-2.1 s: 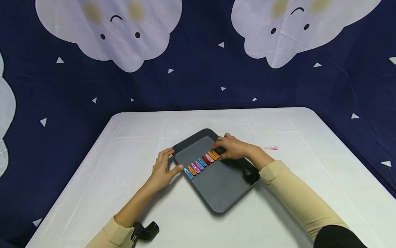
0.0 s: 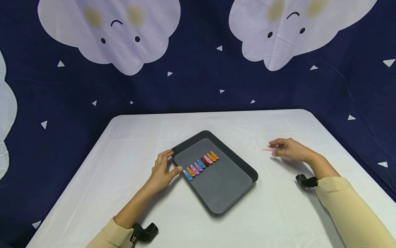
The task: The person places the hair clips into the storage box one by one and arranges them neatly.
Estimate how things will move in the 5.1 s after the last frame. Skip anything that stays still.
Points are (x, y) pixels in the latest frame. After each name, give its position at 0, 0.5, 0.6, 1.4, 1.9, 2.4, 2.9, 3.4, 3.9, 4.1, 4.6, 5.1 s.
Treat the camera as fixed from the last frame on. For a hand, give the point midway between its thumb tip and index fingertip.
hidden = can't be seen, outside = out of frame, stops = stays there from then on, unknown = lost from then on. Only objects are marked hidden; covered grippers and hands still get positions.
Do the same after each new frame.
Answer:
light pink hair clip: (270, 149) (270, 149) (270, 149) (270, 150) (269, 150) (268, 149) (258, 141) (240, 136) (223, 138) (220, 140) (218, 146) (219, 152)
right hand: (272, 149) (272, 152) (271, 152) (270, 149) (268, 149) (267, 149) (258, 141) (239, 136) (223, 139) (219, 140) (218, 146) (217, 151)

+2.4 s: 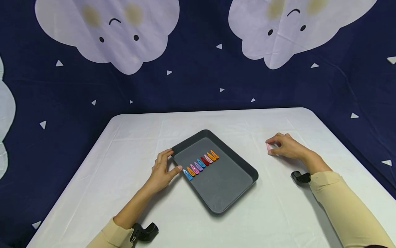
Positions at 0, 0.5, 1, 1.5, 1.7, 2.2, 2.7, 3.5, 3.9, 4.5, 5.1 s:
light pink hair clip: (269, 148) (258, 140) (240, 135) (223, 137) (220, 139) (218, 145) (219, 151) stops
right hand: (268, 148) (258, 140) (239, 135) (223, 138) (219, 139) (218, 145) (217, 150) (216, 153) (216, 153) (215, 147) unknown

